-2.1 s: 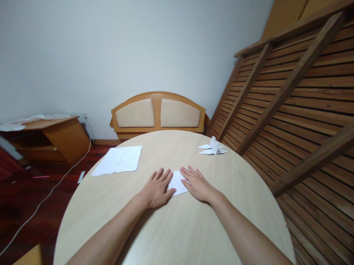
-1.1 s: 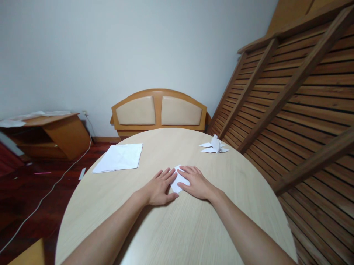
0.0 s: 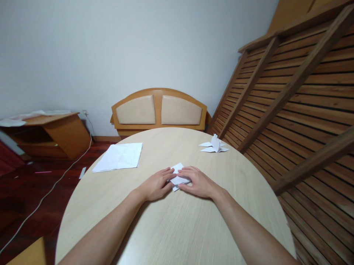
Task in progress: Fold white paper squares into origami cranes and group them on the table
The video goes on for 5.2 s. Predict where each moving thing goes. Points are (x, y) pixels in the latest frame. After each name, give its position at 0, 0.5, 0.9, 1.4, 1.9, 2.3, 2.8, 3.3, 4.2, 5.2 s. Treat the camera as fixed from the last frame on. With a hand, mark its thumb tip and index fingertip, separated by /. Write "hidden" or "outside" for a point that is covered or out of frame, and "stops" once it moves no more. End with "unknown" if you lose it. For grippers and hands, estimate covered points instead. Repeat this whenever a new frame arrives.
partly folded white paper: (178, 177) (178, 177) (176, 174) (178, 170) (177, 170) (178, 171) (176, 175) (176, 177) (180, 181) (181, 180)
left hand: (174, 184)/(180, 176) (172, 178)/(176, 176) (171, 177)/(174, 172) (169, 175)/(172, 166) (172, 179)/(171, 168) (175, 181)/(177, 172) (171, 181)/(174, 171) (172, 186)/(174, 172) (174, 197)/(181, 176) (178, 188)/(181, 175)
right hand: (178, 187)/(175, 177) (183, 177)/(183, 180) (177, 183)/(172, 173) (172, 191)/(174, 170) (177, 187)/(181, 168) (177, 187)/(178, 175) (187, 175)/(179, 174) (189, 177)/(179, 175) (182, 174)/(182, 175) (181, 188)/(179, 174)

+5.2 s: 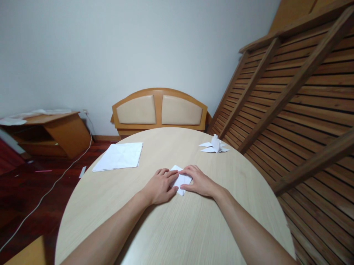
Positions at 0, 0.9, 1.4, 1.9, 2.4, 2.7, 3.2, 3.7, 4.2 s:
left hand: (178, 188)/(181, 175) (177, 189)/(181, 176) (177, 188)/(181, 176) (177, 188)/(180, 173) (178, 186)/(180, 170) (176, 178)/(176, 167) (174, 177)/(174, 167) (171, 176)/(174, 167) (170, 177)/(174, 168)
right hand: (181, 188)/(179, 174) (182, 176)/(181, 171) (182, 178)/(181, 169) (180, 188)/(179, 170) (181, 184)/(178, 170) (182, 182)/(179, 171) (183, 179)/(182, 172) (185, 175)/(183, 173) (187, 173)/(182, 173)

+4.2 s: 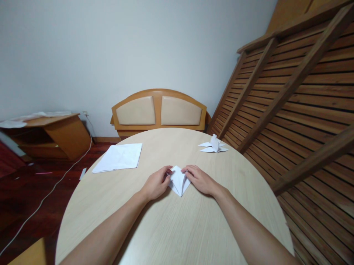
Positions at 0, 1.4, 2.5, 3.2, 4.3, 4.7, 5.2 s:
partly folded white paper: (179, 181) (179, 183) (177, 184) (179, 186) (175, 187) (176, 186) (178, 189)
left hand: (169, 176)/(173, 168) (170, 175)/(172, 177) (166, 177)/(170, 168) (171, 171)/(172, 173) (169, 170)/(168, 172) (173, 177)/(171, 171) (173, 171)/(169, 183)
right hand: (186, 172)/(181, 173) (185, 175)/(183, 174) (182, 171)/(184, 175) (183, 171)/(181, 172) (172, 190)/(176, 159) (179, 178)/(175, 165) (179, 171)/(179, 175)

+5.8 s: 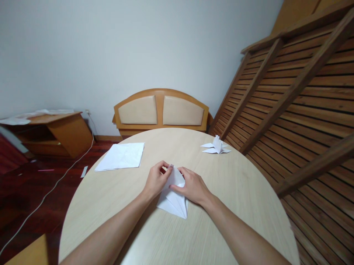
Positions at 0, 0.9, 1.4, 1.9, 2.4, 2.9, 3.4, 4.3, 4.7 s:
partly folded white paper: (173, 194) (176, 191) (176, 184) (174, 181) (174, 181) (177, 176) (176, 174) (180, 175) (179, 171)
left hand: (172, 165)/(171, 169) (167, 163)/(166, 166) (164, 163)/(163, 166) (161, 168)/(161, 167) (156, 169)/(159, 171) (176, 182)/(175, 169) (170, 180)/(170, 169) (174, 183)/(177, 171) (174, 183)/(177, 171)
right hand: (172, 186)/(174, 174) (175, 183)/(178, 164) (178, 193)/(175, 165) (180, 189)/(173, 174) (180, 187)/(174, 174) (184, 181)/(178, 170) (174, 186)/(175, 170) (180, 192)/(182, 168) (182, 179)/(177, 178)

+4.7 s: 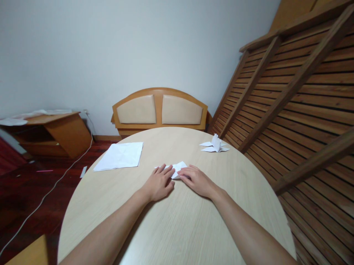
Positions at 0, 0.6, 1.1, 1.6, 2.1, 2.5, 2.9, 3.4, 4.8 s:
partly folded white paper: (178, 170) (180, 168) (182, 169) (182, 169) (183, 175) (181, 178) (182, 177) (180, 177) (177, 170)
left hand: (173, 182)/(176, 170) (171, 170)/(171, 172) (169, 166)/(166, 172) (162, 162)/(162, 165) (177, 183)/(179, 169) (175, 183)/(181, 171) (174, 183)/(181, 172) (173, 181)/(179, 171) (173, 179)/(174, 180)
right hand: (180, 178)/(176, 177) (187, 166)/(185, 166) (190, 161)/(189, 161) (191, 162)/(191, 159) (189, 166)/(188, 162) (176, 180)/(175, 167) (180, 180)/(183, 163) (179, 193)/(179, 167) (182, 180)/(182, 179)

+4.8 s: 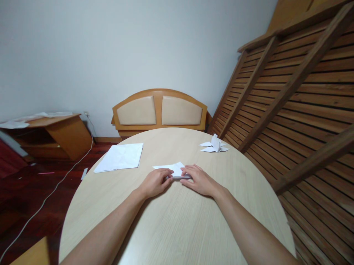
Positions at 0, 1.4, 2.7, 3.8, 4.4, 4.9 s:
partly folded white paper: (176, 171) (176, 166) (179, 176) (181, 178) stops
left hand: (172, 179)/(174, 180) (171, 175)/(177, 170) (174, 180)/(177, 180) (179, 188)/(179, 179) (178, 190)/(181, 172) (179, 190)/(180, 171)
right hand: (182, 181)/(182, 179) (173, 192)/(173, 171) (187, 173)/(186, 166) (183, 177)/(187, 174) (185, 172)/(188, 174) (184, 172)/(187, 173)

